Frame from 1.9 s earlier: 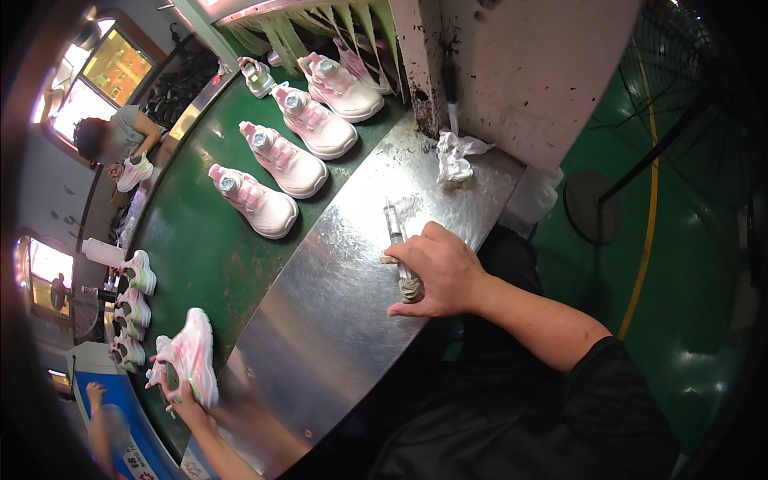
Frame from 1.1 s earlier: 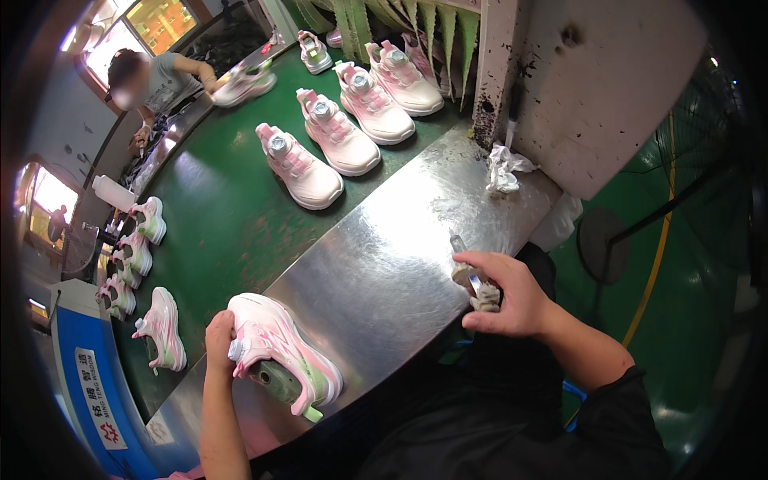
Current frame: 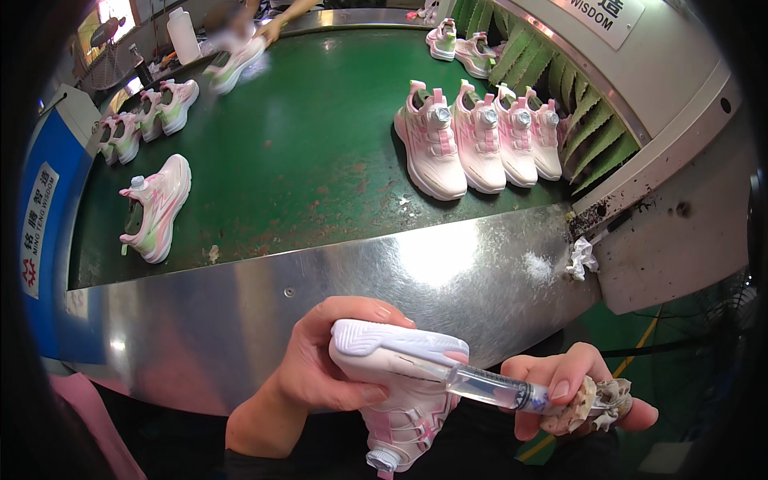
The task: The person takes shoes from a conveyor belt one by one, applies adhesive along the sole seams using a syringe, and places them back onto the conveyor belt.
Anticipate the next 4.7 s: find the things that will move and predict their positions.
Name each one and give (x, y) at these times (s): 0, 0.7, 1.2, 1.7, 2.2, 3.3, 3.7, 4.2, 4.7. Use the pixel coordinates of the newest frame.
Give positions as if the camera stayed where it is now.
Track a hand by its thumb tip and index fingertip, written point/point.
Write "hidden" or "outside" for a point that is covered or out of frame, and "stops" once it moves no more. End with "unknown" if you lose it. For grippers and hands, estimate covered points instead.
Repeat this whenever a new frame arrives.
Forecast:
clear adhesive syringe with padded plunger: (523, 395) (522, 409) (514, 413) (519, 402) (506, 386) (496, 418) (495, 415) (479, 402) (467, 411)
pink and white sneaker with dial: (402, 384) (399, 394) (398, 396) (395, 381) (394, 352) (359, 340) (352, 347) (296, 368) (287, 384)
left hand: (383, 396)/(384, 314) (387, 407)/(384, 328) (388, 414)/(385, 329) (378, 398)/(377, 312) (356, 357)/(370, 271) (290, 258)/(321, 251) (287, 263)/(326, 258) (250, 396)/(230, 341) (255, 427)/(219, 377)
right hand: (652, 405)/(561, 396) (645, 433)/(554, 415) (644, 433)/(550, 421) (638, 432)/(552, 410) (605, 429)/(530, 388) (574, 457)/(510, 425) (569, 453)/(506, 421) (536, 457)/(488, 404) (514, 474)/(472, 416)

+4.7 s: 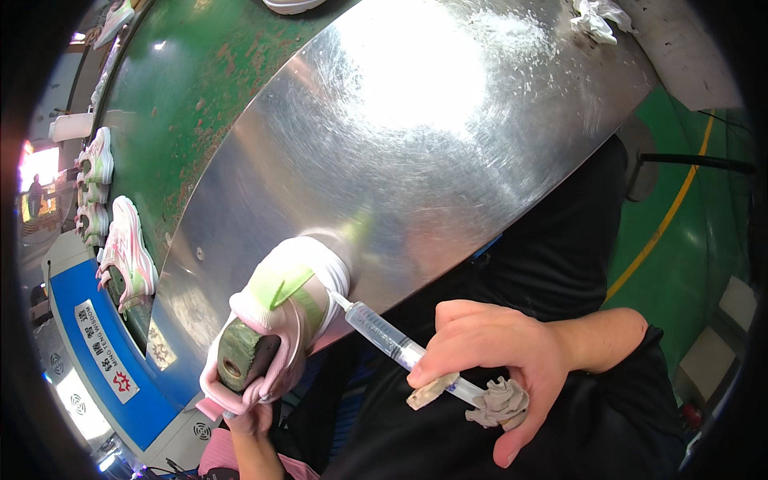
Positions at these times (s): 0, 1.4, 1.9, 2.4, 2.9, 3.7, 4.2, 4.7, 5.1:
clear adhesive syringe with padded plunger: (415, 358) (597, 418) (593, 402) (559, 390) (544, 368) (545, 363) (649, 340) (571, 209) hidden
pink and white sneaker with dial: (276, 322) (368, 305) (379, 285) (370, 263) (358, 245) (351, 241) (345, 297) (272, 132) (250, 1)
left hand: (254, 385)/(216, 350) (461, 361)/(461, 269) (470, 321)/(460, 218) (467, 311)/(469, 232) (451, 305)/(477, 235) (446, 299)/(472, 230) (432, 381)/(454, 307) (249, 177)/(279, 141) (160, 276)/(174, 269)

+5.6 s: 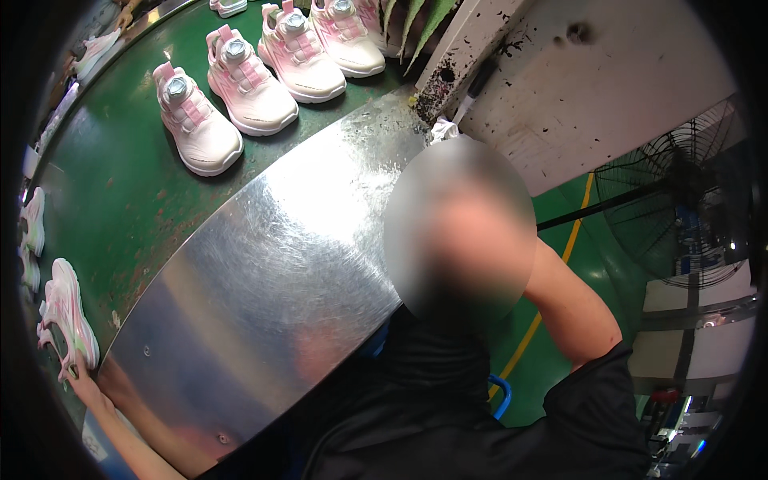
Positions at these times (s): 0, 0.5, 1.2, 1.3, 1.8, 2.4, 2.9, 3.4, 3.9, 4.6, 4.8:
clear adhesive syringe with padded plunger: hidden hidden (447, 299) (447, 303) (396, 385) outside outside (264, 475) (292, 434) (352, 449) (364, 437)
pink and white sneaker with dial: (70, 314) (80, 337) (153, 372) (153, 375) (205, 391) (193, 445) (190, 457) (190, 429) (196, 402) (210, 386) (212, 380)
left hand: (73, 353)/(68, 351) (75, 374)/(68, 360) (96, 334)/(104, 323) (94, 335)/(102, 324) (139, 398)/(142, 338) (202, 461)/(138, 391) (203, 470)/(142, 401) (167, 445)/(125, 364) (127, 409)/(130, 333) (108, 359)/(130, 324) (109, 345)/(128, 314)
right hand: (444, 232)/(447, 230) (432, 248)/(423, 246) (479, 392)/(430, 286) (483, 396)/(433, 290) outside/(390, 365) unknown

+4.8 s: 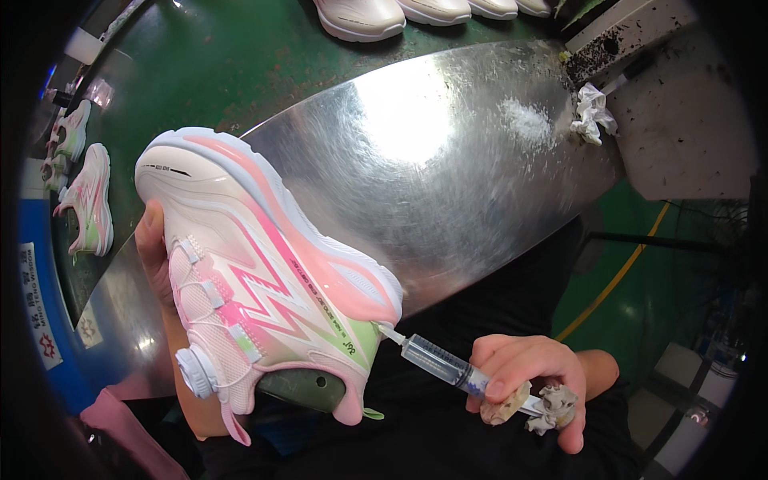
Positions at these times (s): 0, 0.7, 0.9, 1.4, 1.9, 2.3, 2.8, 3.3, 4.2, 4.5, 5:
clear adhesive syringe with padded plunger: (474, 382) (449, 353) (434, 355) (420, 365) (422, 412) (507, 458) (554, 448) (526, 437) (502, 413) (569, 391) (498, 194)
pink and white sneaker with dial: (266, 276) (234, 298) (223, 313) (258, 334) (292, 339) (309, 341) (353, 335) (359, 312) (347, 285) (329, 308) (249, 251)
left hand: (148, 203)/(190, 170) (140, 281)/(173, 258) (156, 330)/(150, 296) (232, 404)/(184, 355) (319, 439)/(326, 372) (366, 413)/(383, 347) (430, 379)/(440, 285) (440, 355)/(445, 260) (425, 344)/(472, 296) (421, 390)/(457, 334) (270, 359)/(269, 272)
right hand: (579, 450)/(488, 396) (535, 439)/(461, 367) (510, 445)/(436, 368) (494, 463)/(424, 381) outside/(435, 435) outside/(506, 479) outside outside/(514, 471) (473, 461)/(480, 439) (496, 453)/(547, 424) (459, 277)/(498, 192)

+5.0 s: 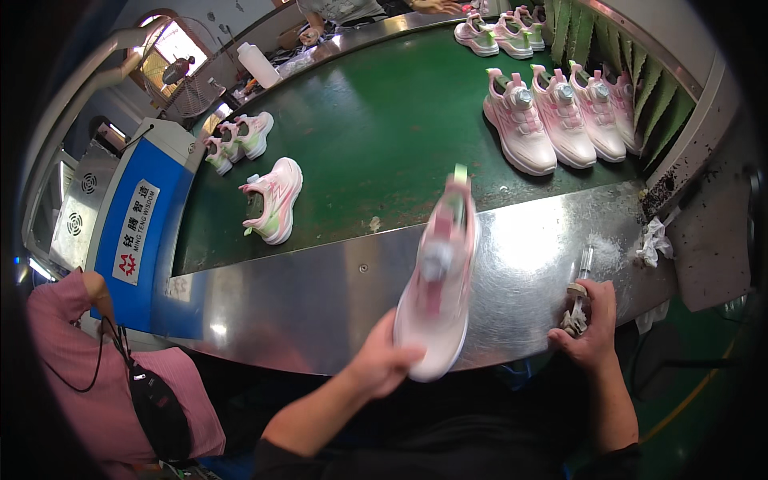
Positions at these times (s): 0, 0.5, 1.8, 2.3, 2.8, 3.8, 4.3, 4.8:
clear adhesive syringe with padded plunger: (580, 288) (581, 293) (602, 311) (603, 341) (502, 388) (481, 387) (498, 379) (499, 399)
pink and white sneaker with dial: (439, 282) (480, 131) stops
pink and white sneaker with dial: (274, 200) (274, 200) (274, 200) (423, 310) (416, 346) (412, 349) (415, 338) (404, 327)
left hand: (428, 343)/(438, 301) (349, 239)/(340, 232) (309, 257)/(313, 242) (385, 263)/(388, 216) (389, 345)/(399, 273) (384, 350)/(394, 278) (369, 304)/(389, 250) (360, 261)/(401, 243)
right hand: (547, 335)/(581, 287) (544, 335)/(581, 290) (586, 357)/(608, 296) (605, 431)/(612, 327) (637, 468)/(526, 385) outside/(498, 395) outside/(507, 388) outside/(507, 407)

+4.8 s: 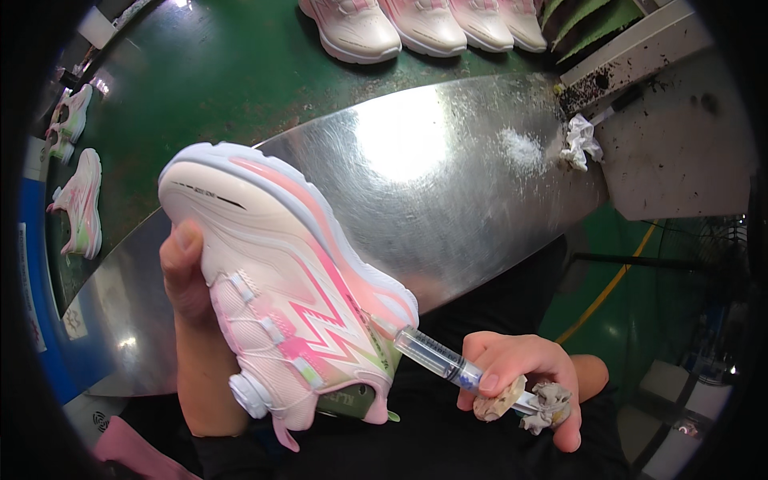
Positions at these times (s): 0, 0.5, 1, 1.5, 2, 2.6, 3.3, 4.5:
clear adhesive syringe with padded plunger: (466, 374) (480, 378) (471, 371) (440, 360) (428, 377) (430, 408) (547, 439) (505, 413)
pink and white sneaker with dial: (286, 286) (291, 277) (267, 303) (237, 326) (238, 348) (279, 338) (340, 331) (352, 282)
left hand: (183, 229)/(239, 177) (174, 206)/(222, 175) (167, 228)/(218, 210) (205, 367)/(174, 317) (225, 408)/(195, 368) (328, 440)/(326, 376) (428, 401)/(442, 327) (444, 355)/(470, 299)
right hand: (579, 449)/(485, 387) (571, 443)/(493, 397) (556, 434)/(485, 381) (505, 444)/(446, 372) (490, 459)/(433, 390) outside/(451, 433) outside/(556, 465) (483, 459)/(492, 439)

